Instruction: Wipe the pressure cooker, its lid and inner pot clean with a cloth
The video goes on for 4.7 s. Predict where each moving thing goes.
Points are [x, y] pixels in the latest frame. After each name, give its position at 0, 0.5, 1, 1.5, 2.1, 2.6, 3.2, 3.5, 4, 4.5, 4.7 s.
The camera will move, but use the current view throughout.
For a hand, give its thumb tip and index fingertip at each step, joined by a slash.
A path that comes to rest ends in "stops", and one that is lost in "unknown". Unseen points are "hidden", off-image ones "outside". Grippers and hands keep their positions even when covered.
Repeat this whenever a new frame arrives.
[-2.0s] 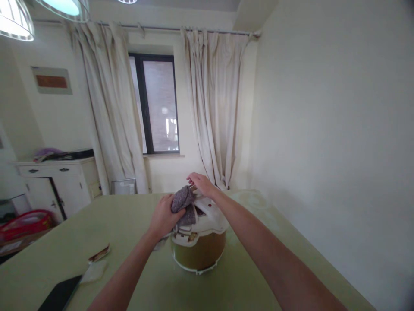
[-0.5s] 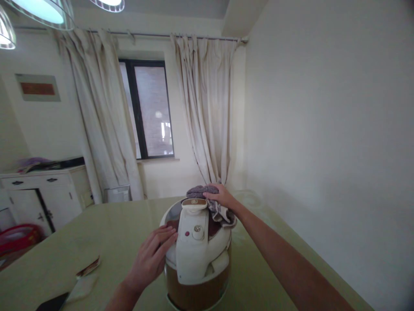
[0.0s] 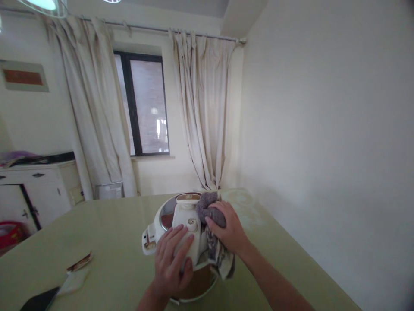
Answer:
grey patterned cloth: [213, 225] [211, 237] [208, 227] [200, 216] [210, 212] [189, 228] [217, 214] [208, 196] [208, 194] [208, 191] [215, 198]
white and gold pressure cooker: [191, 244] [187, 248] [187, 251] [186, 248] [186, 245] [182, 229] [188, 240] [187, 237] [186, 230] [186, 239] [187, 241]
left hand: [185, 256]/[194, 239] [190, 247]/[190, 234] [181, 252]/[183, 231] [185, 248]/[192, 235] [185, 249]/[190, 237] [177, 273]/[164, 246] [181, 255]/[186, 235] [187, 254]/[190, 237] [190, 255]/[192, 237] [190, 252]/[190, 234] [189, 251]/[188, 234]
right hand: [208, 219]/[207, 211] [205, 226]/[209, 226] [202, 241]/[203, 222] [190, 210]/[188, 207] [214, 215]/[208, 209] [178, 269]/[175, 243] [216, 212]/[212, 204] [198, 191]/[191, 189] unknown

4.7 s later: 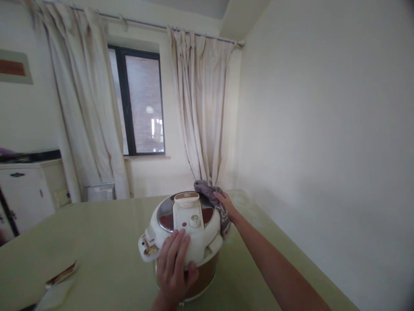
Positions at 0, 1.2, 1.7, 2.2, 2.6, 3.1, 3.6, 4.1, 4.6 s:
grey patterned cloth: [214, 200] hidden [221, 252] [206, 209] [167, 215] [216, 206] [194, 190] [211, 201] [208, 216]
white and gold pressure cooker: [186, 246] [187, 238] [188, 245] [188, 245] [186, 247] [186, 244] stops
left hand: [188, 257]/[188, 239] [188, 263]/[190, 242] [178, 270]/[173, 252] [164, 259]/[150, 244] [160, 263]/[149, 249] [150, 260]/[137, 240] [163, 262]/[142, 244] [151, 260]/[152, 247] [152, 259]/[154, 247]

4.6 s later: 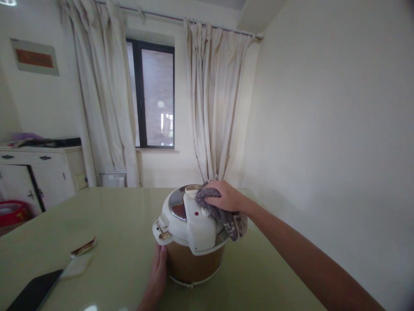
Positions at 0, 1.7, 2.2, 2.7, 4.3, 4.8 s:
grey patterned cloth: [219, 210] [161, 190] [179, 180] [223, 193] [173, 191] [163, 208]
right hand: [205, 201]/[200, 197] [167, 201]/[164, 189] [182, 189]/[178, 181] [218, 198]/[214, 186] [181, 193]/[172, 190] [172, 208]/[158, 207]

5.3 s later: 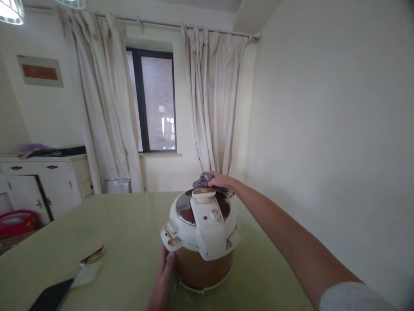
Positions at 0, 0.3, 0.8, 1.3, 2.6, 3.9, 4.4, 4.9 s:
grey patterned cloth: [206, 181] [230, 197] [236, 206] [178, 191] hidden [248, 238] [241, 242] hidden
left hand: [172, 250]/[171, 237] [172, 248]/[172, 237] [172, 248]/[172, 236] [151, 239]/[151, 224] [187, 205]/[189, 201] stops
right hand: [210, 187]/[205, 184] [235, 204]/[227, 197] [229, 199]/[223, 192] [187, 197]/[183, 193] unknown

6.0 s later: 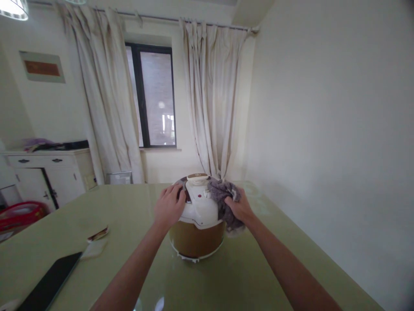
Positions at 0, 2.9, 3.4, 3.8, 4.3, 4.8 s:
grey patterned cloth: [226, 203] [166, 235] [174, 238] [181, 241] [191, 244] [207, 252]
left hand: [183, 191]/[184, 186] [165, 225]/[165, 218] unknown
right hand: [225, 194]/[220, 190] [183, 181]/[182, 171] [179, 180]/[187, 180] [180, 178]/[188, 180] [181, 181]/[185, 180] [180, 182]/[184, 179]

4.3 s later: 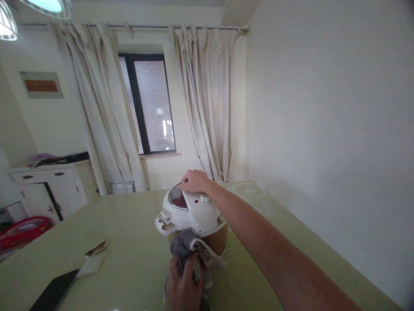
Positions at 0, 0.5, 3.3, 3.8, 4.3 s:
grey patterned cloth: [191, 254] [209, 262] [225, 261] [198, 267] [171, 272]
left hand: [194, 265]/[195, 253] [227, 259]/[235, 248] [230, 262]/[229, 256] unknown
right hand: [177, 186]/[182, 185] [176, 188]/[181, 184] [182, 179]/[184, 184] stops

